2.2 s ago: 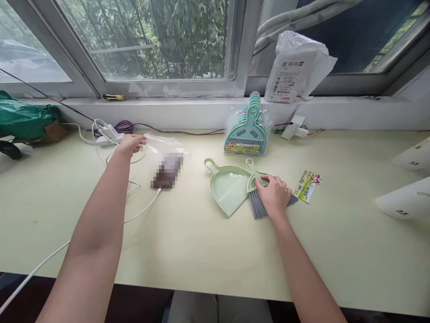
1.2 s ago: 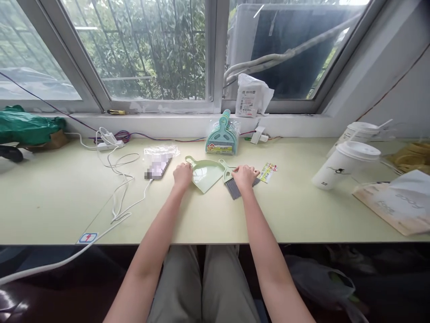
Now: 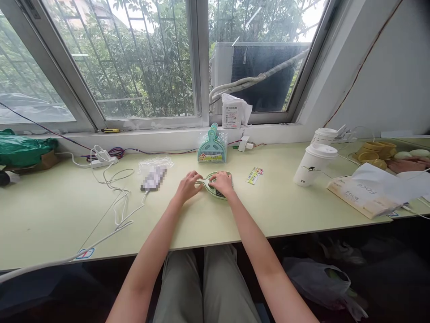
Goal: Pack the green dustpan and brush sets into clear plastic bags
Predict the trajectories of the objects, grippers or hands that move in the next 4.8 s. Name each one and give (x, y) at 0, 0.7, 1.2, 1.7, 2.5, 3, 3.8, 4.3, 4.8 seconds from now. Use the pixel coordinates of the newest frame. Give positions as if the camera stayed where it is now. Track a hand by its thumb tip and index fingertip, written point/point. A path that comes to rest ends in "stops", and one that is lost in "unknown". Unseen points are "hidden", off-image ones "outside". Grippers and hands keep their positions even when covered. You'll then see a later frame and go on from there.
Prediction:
light green dustpan: (215, 186) (214, 190) (201, 179) (186, 173) (190, 176) (193, 174) (201, 169) (206, 168) (206, 168)
green brush with gray bristles: (217, 185) (216, 189) (202, 178) (187, 172) (190, 175) (193, 172) (201, 168) (205, 166) (206, 167)
colorful label card: (255, 176) (255, 176) (255, 176) (207, 180) (214, 173) (197, 178) (208, 172) stops
clear plastic bag: (155, 167) (155, 167) (155, 167) (155, 167) (155, 167) (155, 167) (155, 167) (160, 165) (166, 185)
left hand: (202, 185)/(203, 182) (197, 182)/(202, 176) (197, 175)/(194, 171) (183, 174)/(179, 169) (187, 176)/(182, 171) (190, 177)/(187, 170) unknown
right hand: (210, 182)/(210, 182) (207, 184)/(208, 183) (235, 169)/(239, 162) (215, 181)/(208, 181) (217, 173)/(217, 167) (193, 183)/(191, 175) (207, 176)/(212, 171) (210, 172)/(215, 168) (210, 174)/(214, 168)

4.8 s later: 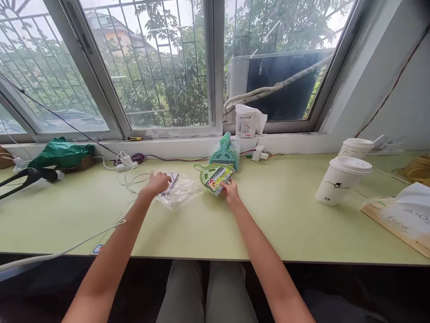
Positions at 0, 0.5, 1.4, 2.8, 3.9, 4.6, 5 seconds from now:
light green dustpan: (216, 177) (209, 183) (207, 177) (213, 169) (209, 170) (206, 178) (213, 178)
green brush with gray bristles: (216, 176) (210, 183) (208, 176) (214, 169) (209, 169) (206, 177) (213, 177)
colorful label card: (220, 179) (217, 184) (212, 180) (219, 175) (213, 177) (208, 186) (214, 184)
clear plastic bag: (177, 191) (177, 180) (180, 167) (211, 165) (209, 168) (206, 176) (212, 176)
left hand: (171, 186)/(170, 186) (179, 180)/(180, 182) (183, 171)/(185, 170) (206, 180)/(211, 178) (208, 184)/(205, 179) (202, 187)/(202, 182) (207, 188)/(203, 177)
right hand: (220, 183)/(225, 178) (217, 187)/(221, 180) (211, 185)/(215, 181) (216, 179)/(221, 175) (214, 181)/(217, 180) (220, 182)/(221, 182) (222, 183)/(228, 176)

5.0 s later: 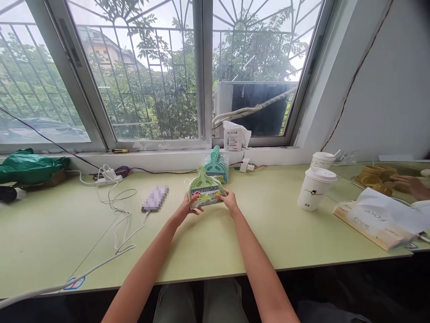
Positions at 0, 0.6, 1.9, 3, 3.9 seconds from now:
light green dustpan: (206, 189) (213, 177) (214, 169) stops
green brush with gray bristles: (206, 188) (213, 178) (214, 170) stops
colorful label card: (207, 196) (213, 187) (214, 178) stops
clear plastic bag: (206, 188) (213, 177) (214, 168) stops
left hand: (201, 199)/(196, 188) (201, 188)/(202, 187) (192, 180)/(189, 176) unknown
right hand: (215, 194)/(219, 187) (223, 186)/(226, 183) (226, 175)/(235, 171) (228, 172)/(229, 174) (239, 197)/(237, 188)

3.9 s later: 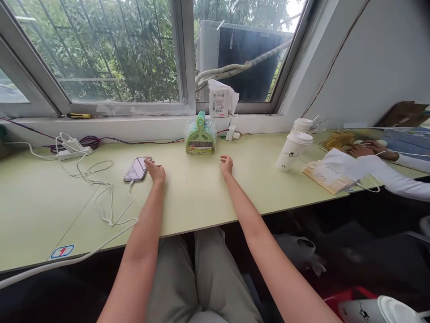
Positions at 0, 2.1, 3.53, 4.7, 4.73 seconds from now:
light green dustpan: (200, 140) (192, 161) (201, 155) (202, 168) (202, 167)
green brush with gray bristles: (200, 141) (192, 161) (202, 154) (200, 167) (199, 167)
colorful label card: (200, 148) (193, 169) (208, 162) (265, 169) (265, 169)
clear plastic bag: (200, 139) (192, 159) (128, 149) (135, 163) (135, 163)
left hand: (159, 168)/(153, 157) (178, 155)/(182, 156) (119, 162)/(103, 162) (193, 160)/(195, 158) (194, 160)/(195, 158)
right hand: (224, 164)/(222, 157) (207, 159)/(209, 158) (210, 159)/(213, 158) (208, 154)/(206, 156) (203, 156)/(202, 157)

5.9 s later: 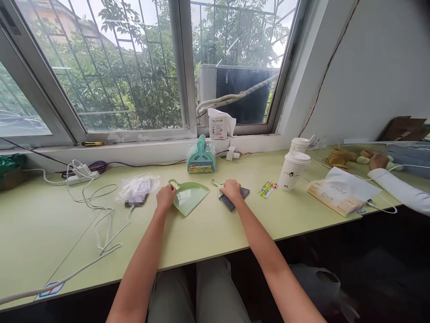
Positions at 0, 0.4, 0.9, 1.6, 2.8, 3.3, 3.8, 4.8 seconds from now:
light green dustpan: (189, 196) (215, 196) (212, 197) (212, 195) (186, 184) (185, 180) (190, 182) (195, 179)
green brush with gray bristles: (229, 195) (217, 195) (213, 197) (214, 195) (187, 182) (186, 179) (190, 181) (195, 178)
colorful label card: (267, 189) (267, 189) (267, 189) (267, 189) (225, 180) (219, 182) (206, 171) (203, 183)
left hand: (174, 188)/(174, 191) (201, 194)/(201, 197) (193, 195)/(199, 195) (194, 196)/(198, 197) (185, 185)/(182, 182) (187, 184)/(181, 180) (187, 185)/(185, 180) (198, 188)/(192, 180)
right hand: (224, 189)/(225, 187) (207, 192)/(207, 191) (204, 194)/(205, 193) (205, 196)/(206, 194) (227, 182)/(224, 179) (221, 181)/(225, 177) (217, 177)/(216, 173) (203, 183)/(208, 175)

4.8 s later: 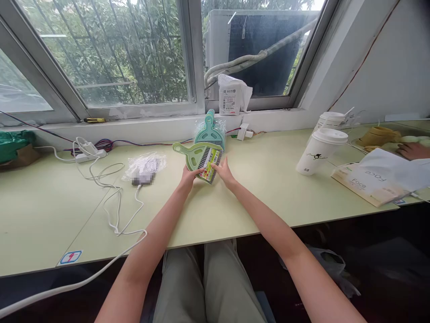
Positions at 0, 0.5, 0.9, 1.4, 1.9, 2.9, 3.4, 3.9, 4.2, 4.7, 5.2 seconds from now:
light green dustpan: (202, 160) (207, 160) (209, 164) (214, 162) (211, 166) (202, 167) (208, 161) (206, 162) (210, 158) (200, 167) (206, 157)
green brush with gray bristles: (202, 158) (207, 159) (209, 162) (214, 161) (211, 165) (202, 166) (208, 160) (206, 161) (210, 156) (200, 165) (206, 155)
colorful label card: (211, 164) (214, 162) (215, 165) (218, 163) (217, 166) (207, 169) (213, 164) (211, 165) (214, 161) (203, 170) (211, 162)
clear plastic bag: (144, 166) (144, 166) (172, 171) (184, 172) (174, 167) (179, 153) (167, 160) (173, 155) (179, 150) (175, 164) (191, 147)
left hand: (205, 169)/(199, 160) (180, 162)/(179, 160) (188, 167)/(188, 162) (192, 178)/(188, 179) (181, 175)/(183, 177) (184, 161)/(186, 162) (169, 160)/(172, 161) (186, 158)/(185, 155) (180, 156)/(163, 152) (184, 159)/(187, 150) (180, 155)/(161, 151)
right hand: (211, 163)/(216, 155) (214, 163)/(217, 160) (216, 165)/(219, 161) (220, 164)/(222, 160) (220, 166)/(219, 161) (208, 168)/(211, 165) (213, 162)/(216, 161) (212, 163)/(215, 162) (215, 161)/(218, 160) (203, 169)/(206, 164) (211, 161)/(215, 159)

